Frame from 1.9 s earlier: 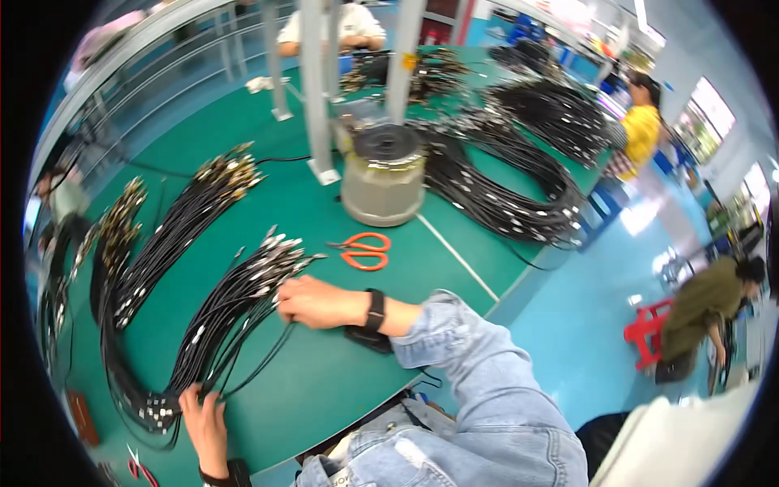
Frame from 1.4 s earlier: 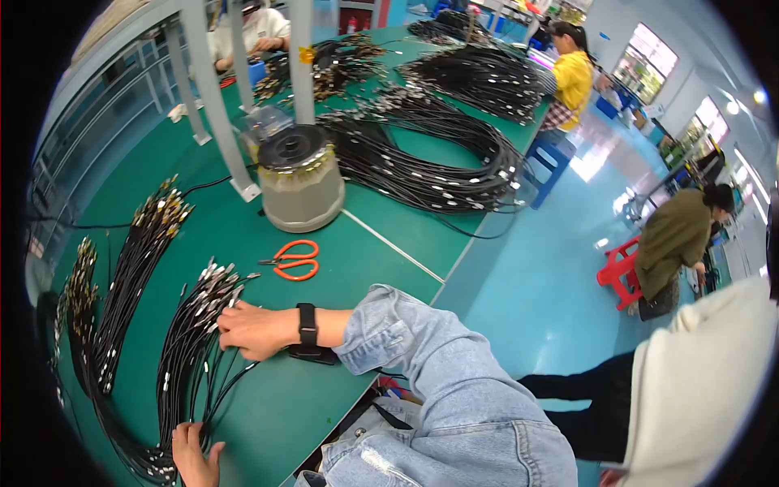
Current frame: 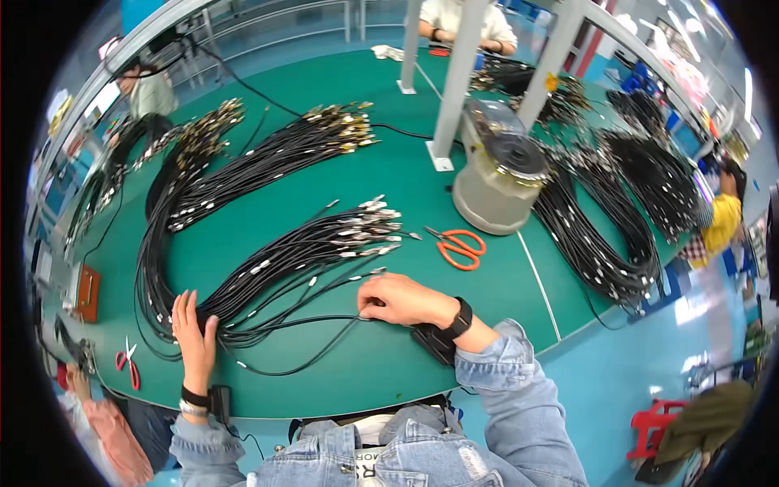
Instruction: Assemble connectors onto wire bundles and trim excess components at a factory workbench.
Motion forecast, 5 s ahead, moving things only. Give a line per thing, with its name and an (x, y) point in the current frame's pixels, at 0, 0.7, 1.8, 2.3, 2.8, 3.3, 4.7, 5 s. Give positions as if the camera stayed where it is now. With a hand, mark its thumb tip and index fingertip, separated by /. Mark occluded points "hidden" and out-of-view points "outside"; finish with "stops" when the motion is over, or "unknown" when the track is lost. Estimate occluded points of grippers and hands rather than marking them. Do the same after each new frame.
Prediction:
orange-handled scissors: (456, 246) (456, 246) (456, 246) (456, 246) (456, 246) (456, 246) (408, 342) (396, 356)
black cable with metal connector: (274, 374) (260, 379) (252, 363) stops
black cable with metal connector: (304, 320) (269, 316) stops
piece of yellow tape: hidden hidden hidden hidden (521, 160) (361, 311) (388, 290) (373, 308)
left hand: (209, 317)/(195, 299) (195, 302)/(189, 300) (361, 321)/(361, 323) (361, 320)/(360, 322) (356, 314)/(359, 312) (348, 312)/(353, 308) (358, 350)/(351, 343) (361, 355)/(348, 347)
right hand: (364, 315)/(368, 310) (345, 326)/(346, 320) (552, 157)/(553, 160) (553, 165)/(554, 171) (516, 172)/(515, 173) (359, 319)/(361, 315) (415, 362)/(395, 285) (407, 382)/(379, 303)

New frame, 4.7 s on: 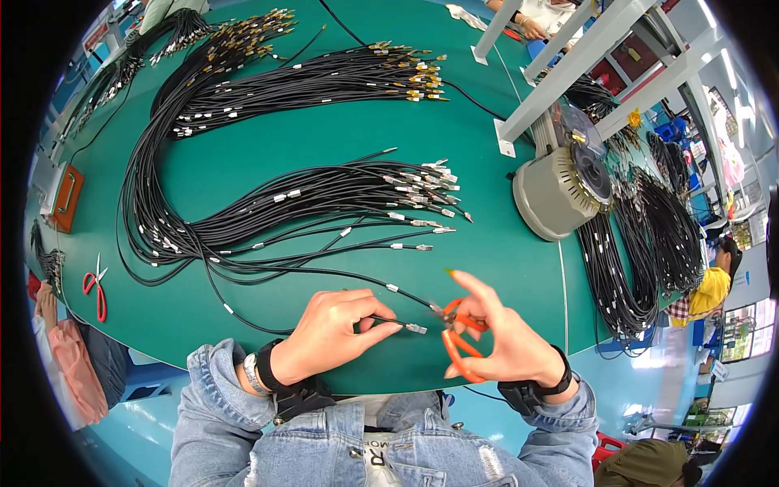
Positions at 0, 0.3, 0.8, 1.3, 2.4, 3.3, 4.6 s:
orange-handled scissors: (458, 334) (439, 345) (437, 348) (437, 346) (508, 268) (515, 263) (515, 263)
black cable with metal connector: (252, 325) (253, 322) (257, 319) (257, 319) (257, 322) (261, 312) (265, 314)
piece of yellow tape: (449, 272) (425, 286) (419, 295) (416, 294) (526, 222) (412, 272) (409, 270)
left hand: (394, 329)/(388, 320) (395, 335)/(385, 325) (395, 336)/(384, 326) (393, 335)/(381, 325) (401, 281)/(404, 272) (397, 276)/(401, 264) (397, 281)/(402, 266)
right hand: (457, 355)/(461, 269) (439, 373)/(439, 285) (432, 366)/(432, 292) (431, 361)/(427, 292) (512, 256)/(527, 226) (410, 279)/(413, 276) (409, 276)/(411, 277)

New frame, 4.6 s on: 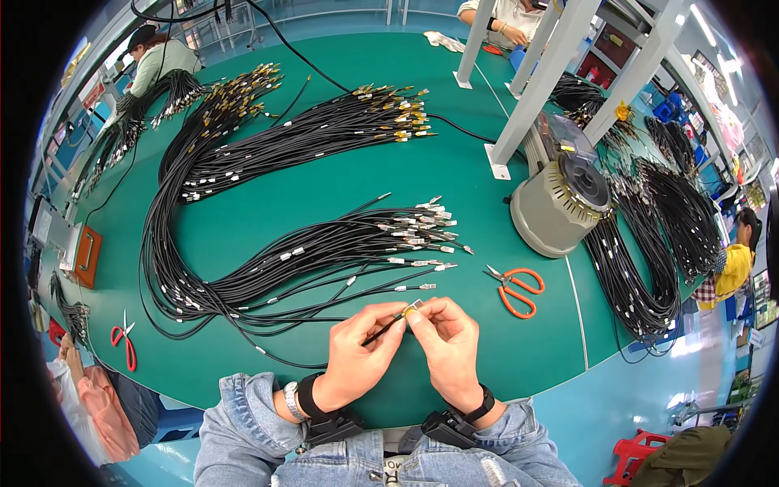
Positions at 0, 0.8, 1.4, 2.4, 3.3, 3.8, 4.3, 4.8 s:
piece of yellow tape: (410, 310) (411, 313) (407, 314) (405, 310) (407, 316) (405, 321) (404, 356) (446, 355)
left hand: (400, 322)/(403, 309) (396, 321)/(403, 300) (397, 323)/(398, 307) (396, 316)/(392, 307) (394, 318)/(396, 323) (393, 320)/(397, 334) (399, 346)/(402, 365) (398, 358)/(405, 348)
right hand: (411, 317)/(413, 317) (412, 321)/(411, 317) (410, 323)/(406, 318) (407, 320)/(407, 315) (408, 322)/(408, 322) (407, 326)/(408, 323) (411, 350)/(405, 342) (500, 295)/(484, 299)

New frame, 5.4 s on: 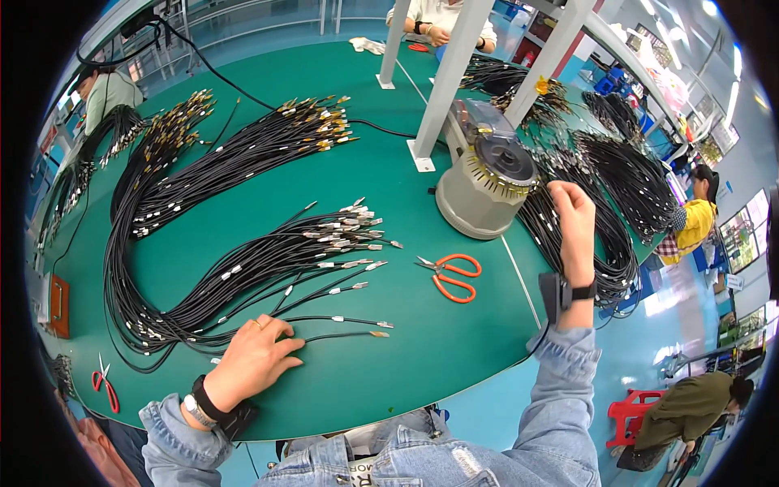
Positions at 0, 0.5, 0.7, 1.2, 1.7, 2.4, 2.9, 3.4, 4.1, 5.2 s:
black cable with metal connector: (310, 318) (284, 322) (277, 332) (274, 347) (272, 351) (274, 351) (271, 350) (271, 351) (267, 350) (264, 351)
piece of yellow tape: hidden hidden hidden (521, 193) (378, 305) (373, 305) (370, 305) (369, 307) (365, 303) (369, 315)
left hand: (289, 356)/(299, 345) (363, 332)/(366, 318) (366, 322)/(363, 311) (364, 313)/(359, 310) (357, 314)/(351, 312) (356, 317)/(350, 315) (353, 315)/(349, 317) (350, 318)/(346, 325) (354, 312)/(346, 312) (363, 322)/(352, 322)
right hand: (551, 189)/(545, 186) (540, 173)/(537, 180) (539, 176)/(537, 179) (521, 198)/(516, 202) (374, 313)/(374, 310) (371, 312)/(371, 312) (370, 313)/(371, 314) (369, 314)/(372, 315) (364, 319)/(366, 304) (435, 296)/(439, 285)

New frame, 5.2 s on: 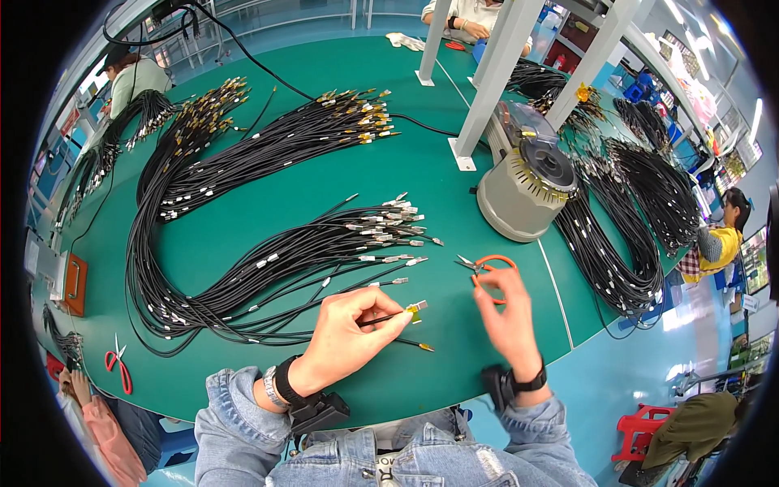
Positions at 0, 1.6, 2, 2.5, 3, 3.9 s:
orange-handled scissors: (488, 270) (445, 372) stops
black cable with metal connector: (296, 341) (313, 336) stops
left hand: (407, 318)/(395, 318) (399, 376)/(392, 365) (402, 376)/(387, 367) stops
right hand: (475, 296)/(480, 286) (447, 394)/(434, 360) stops

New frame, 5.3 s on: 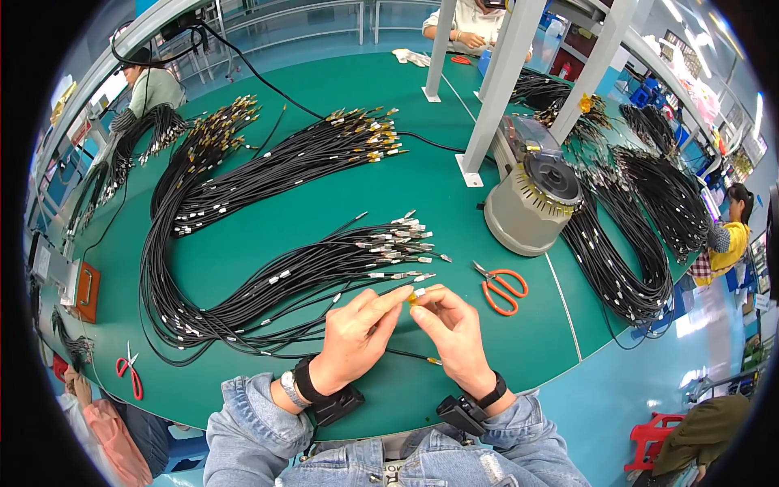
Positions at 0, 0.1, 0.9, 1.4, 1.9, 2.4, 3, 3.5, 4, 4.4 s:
piece of yellow tape: (413, 297) (413, 298) (413, 304) (420, 309) (421, 315) (420, 311) stops
left hand: (395, 308)/(407, 288) (395, 308)/(407, 289) (396, 311)/(405, 295) (400, 318)/(401, 316) (399, 316)/(401, 314) (400, 319)/(401, 316) (396, 320)/(412, 307) (393, 317)/(405, 300) (399, 316)/(395, 310) (402, 318)/(397, 316)
right hand: (415, 313)/(414, 304) (416, 313)/(416, 309) (420, 314)/(419, 306) (421, 318)/(419, 321) (421, 324)/(420, 323) (420, 321)/(420, 321) (418, 322)/(417, 320) (422, 321)/(413, 307) (413, 324)/(411, 321) (414, 324)/(413, 321)

